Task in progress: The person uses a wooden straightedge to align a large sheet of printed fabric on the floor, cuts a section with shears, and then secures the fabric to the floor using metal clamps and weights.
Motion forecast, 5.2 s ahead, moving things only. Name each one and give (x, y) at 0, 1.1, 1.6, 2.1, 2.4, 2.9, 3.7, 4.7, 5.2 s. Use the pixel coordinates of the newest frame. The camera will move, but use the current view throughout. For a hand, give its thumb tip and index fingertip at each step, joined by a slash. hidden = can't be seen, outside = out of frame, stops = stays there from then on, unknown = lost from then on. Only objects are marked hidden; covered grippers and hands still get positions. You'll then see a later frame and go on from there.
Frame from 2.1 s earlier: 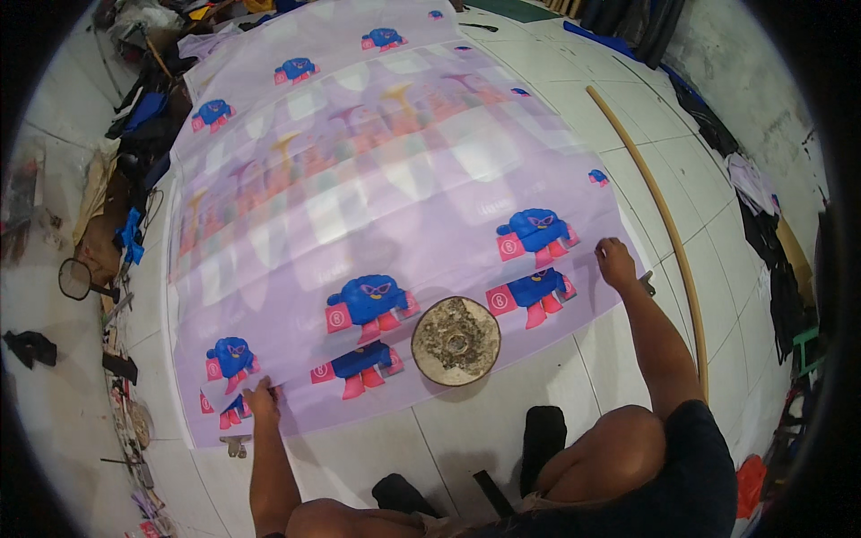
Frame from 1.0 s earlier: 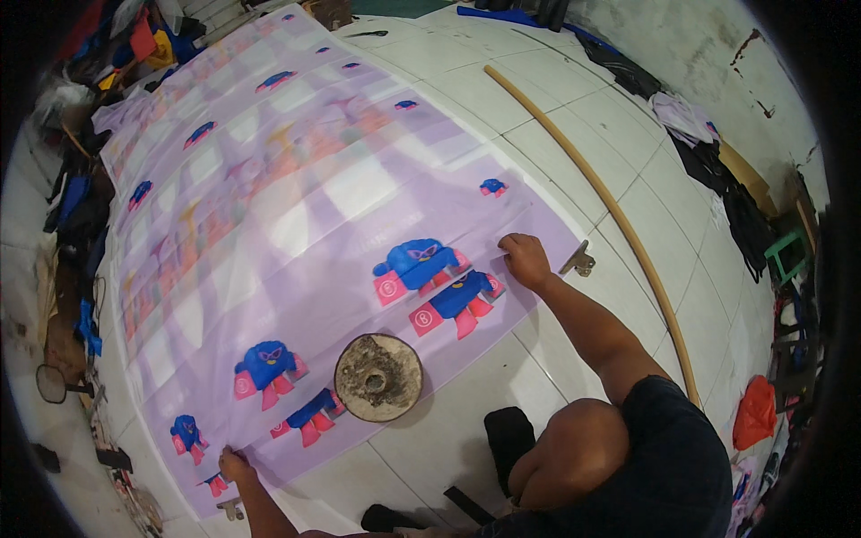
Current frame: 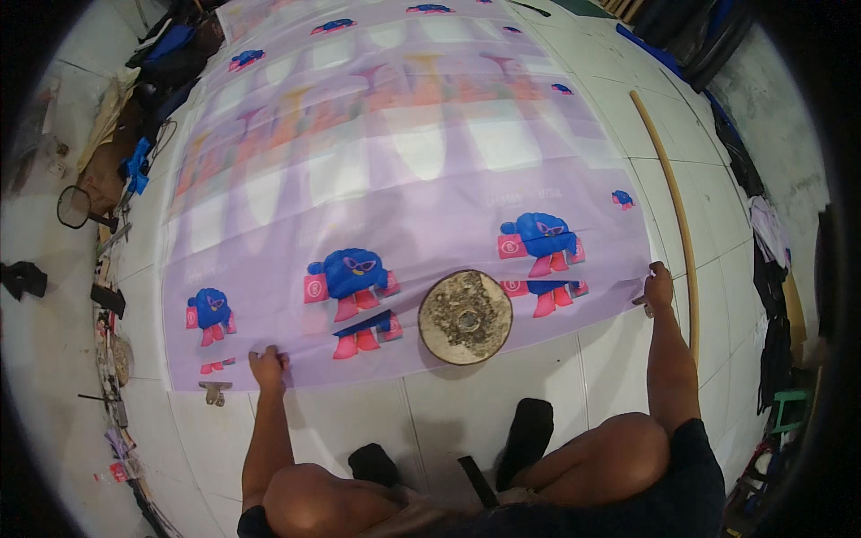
purple printed fabric sheet: (363, 114) (379, 122) (392, 111) (431, 100) (459, 109) (464, 106) (461, 69) (565, 106) (572, 112)
rusty red tin can: (464, 317) (474, 386) (482, 444) (493, 431) stops
left hand: (270, 346)/(262, 348) (289, 335)/(292, 347) (285, 333)/(288, 346) (260, 336)/(270, 344) (268, 323)/(274, 328) (271, 345)/(276, 359) (238, 315)/(213, 309) (552, 303)/(549, 261) (597, 297)/(598, 258)
right hand: (651, 278)/(652, 264) (475, 402)/(480, 379) (488, 465)/(488, 436) (635, 266)/(637, 284) (665, 239)/(666, 245) (688, 248)/(703, 245) (654, 276)/(665, 265) stops

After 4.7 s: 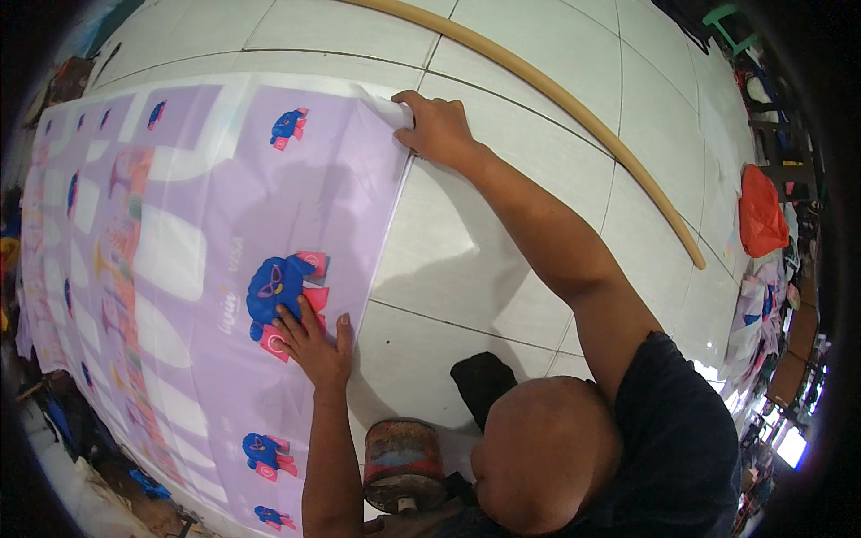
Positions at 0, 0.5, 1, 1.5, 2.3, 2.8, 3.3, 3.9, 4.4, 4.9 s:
metal clamp: (430, 154) (430, 154) (430, 154) (430, 154) (426, 143) (426, 146) (425, 146) (447, 165) (407, 169) (411, 145)
left hand: (344, 318)/(299, 299) (367, 261)/(323, 231) unknown
right hand: (402, 136)/(400, 105) (400, 139)/(401, 106) (403, 105)/(409, 82) (424, 88)/(436, 78) (429, 124)/(447, 142) (423, 131)/(446, 150) (424, 131)/(443, 153) (464, 165)/(473, 175) (426, 168)/(437, 178) (429, 142)/(440, 161)

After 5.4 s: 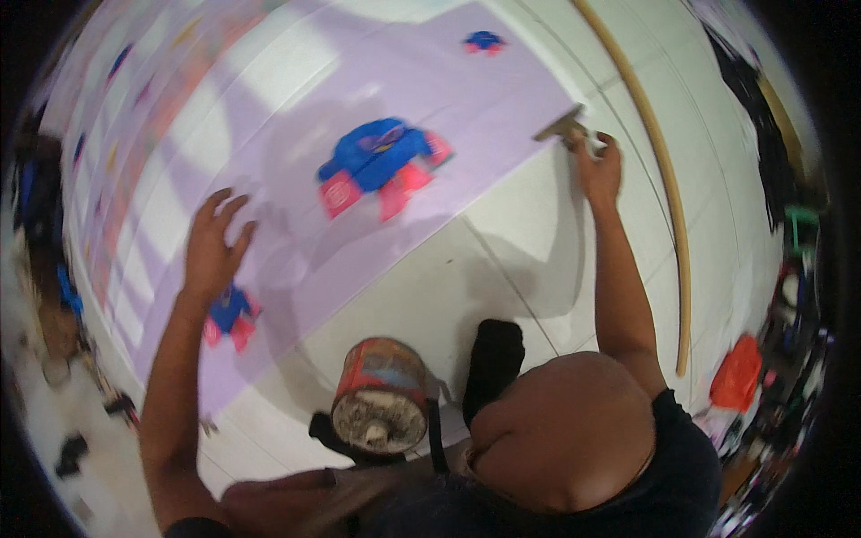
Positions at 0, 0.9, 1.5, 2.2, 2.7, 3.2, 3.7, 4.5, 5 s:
purple printed fabric sheet: (175, 94) (204, 258) (200, 275) (185, 310) stops
rusty red tin can: (381, 397) (381, 397) (381, 397) (385, 400) (374, 397) (325, 362) (273, 328) stops
left hand: (247, 225)/(241, 195) (233, 384)/(209, 381) (232, 383)/(208, 380) (234, 382)/(209, 379) (233, 378)/(207, 376) (231, 380)/(206, 379) (234, 378)/(207, 373) (220, 443)/(208, 435) (225, 452)/(215, 448)
right hand: (576, 135)/(595, 138) (429, 239)/(416, 201) (426, 245)/(417, 200) (420, 436)/(398, 415) (394, 422)/(382, 400) (328, 380)/(330, 352) (255, 337)/(264, 305) (260, 197)/(281, 196) (291, 217)/(299, 197)

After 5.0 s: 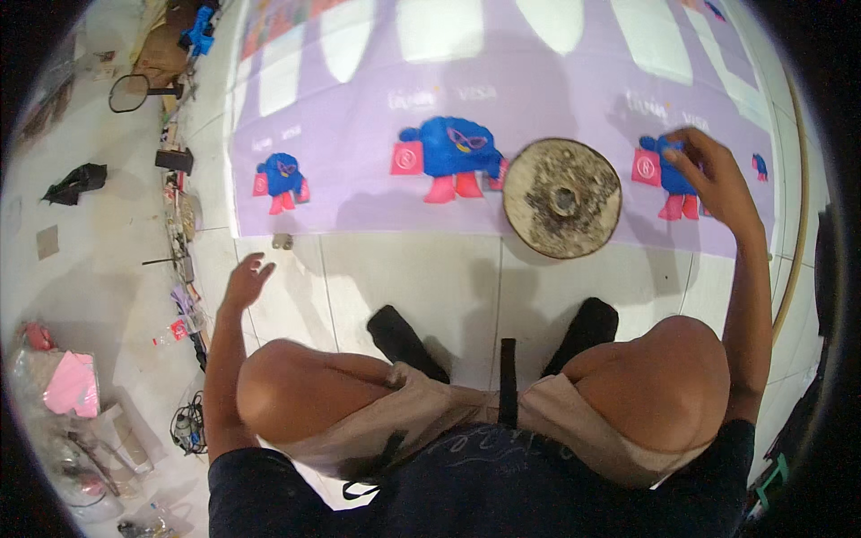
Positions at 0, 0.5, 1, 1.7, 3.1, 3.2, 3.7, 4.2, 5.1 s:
purple printed fabric sheet: (471, 67) (471, 67) (442, 11) (389, 16) (288, 114) (288, 114) (288, 114) (344, 94) (337, 50)
metal clamp: (282, 241) (282, 241) (282, 241) (282, 241) (280, 239) (281, 239) (306, 289) stops
left hand: (271, 265)/(260, 254) (262, 244)/(253, 237) (257, 215)/(254, 214) (248, 208)/(245, 209) (282, 236)/(294, 240) (284, 236)/(295, 239) (281, 275)/(275, 277) (286, 204)/(264, 194) (287, 208)/(264, 198)
right hand: (673, 151)/(674, 142) (552, 116)/(557, 89) (376, 253)/(376, 239) (389, 266)/(393, 259) (381, 268)/(387, 261) (383, 267)/(388, 260) (378, 247)/(381, 237) (380, 212)/(368, 192) (358, 212)/(340, 193)

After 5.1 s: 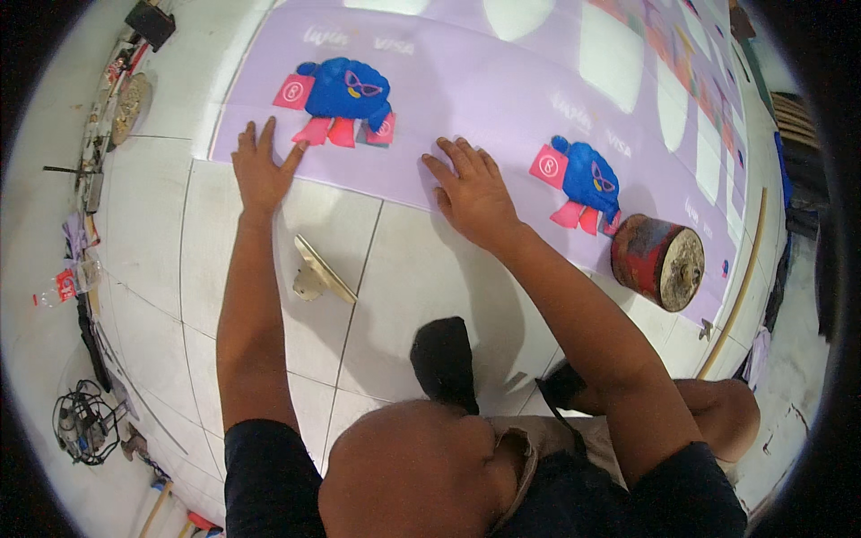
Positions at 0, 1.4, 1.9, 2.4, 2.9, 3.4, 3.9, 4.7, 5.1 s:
purple printed fabric sheet: (626, 47) outside outside stops
metal clamp: (318, 274) (318, 274) (318, 275) (353, 260) (363, 225) (373, 227) (322, 175) (253, 167) (252, 167)
left hand: (304, 144)/(270, 118) (303, 153)/(268, 128) (323, 298)/(312, 296) (348, 280)/(341, 267) (358, 251)/(356, 241) (364, 251)/(364, 249) (319, 202)/(321, 203) (245, 184)/(256, 192) (295, 225)/(263, 224)
right hand: (443, 192)/(431, 159) (312, 145)/(289, 118) (311, 144)/(291, 120) (309, 144)/(290, 121) (307, 142)/(289, 118) (310, 141)/(290, 118) stops

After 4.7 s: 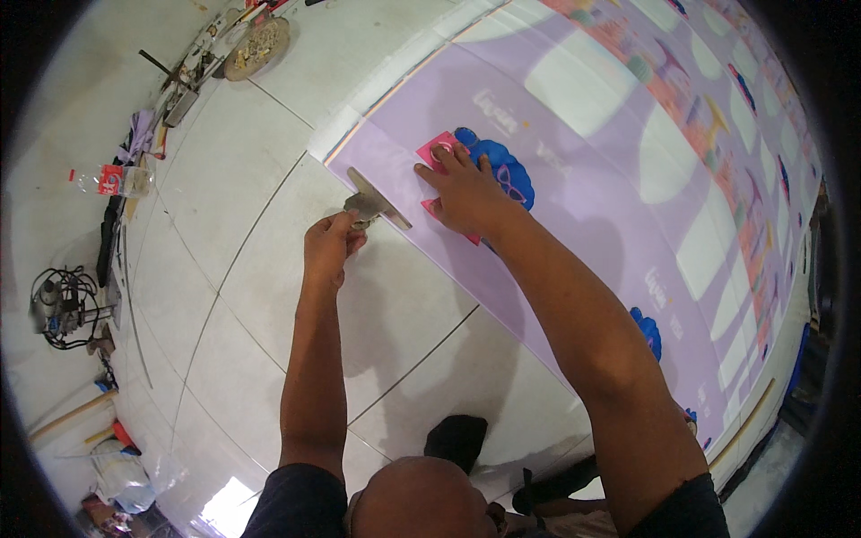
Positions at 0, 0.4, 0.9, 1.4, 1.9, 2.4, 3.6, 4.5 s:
left hand: (352, 210)/(355, 219) (381, 273)/(351, 257) (374, 279)/(345, 262) (354, 320)/(338, 300) outside unknown
right hand: (435, 205)/(423, 168) (440, 204)/(425, 166) (625, 493)/(630, 469) (619, 500)/(622, 466) unknown

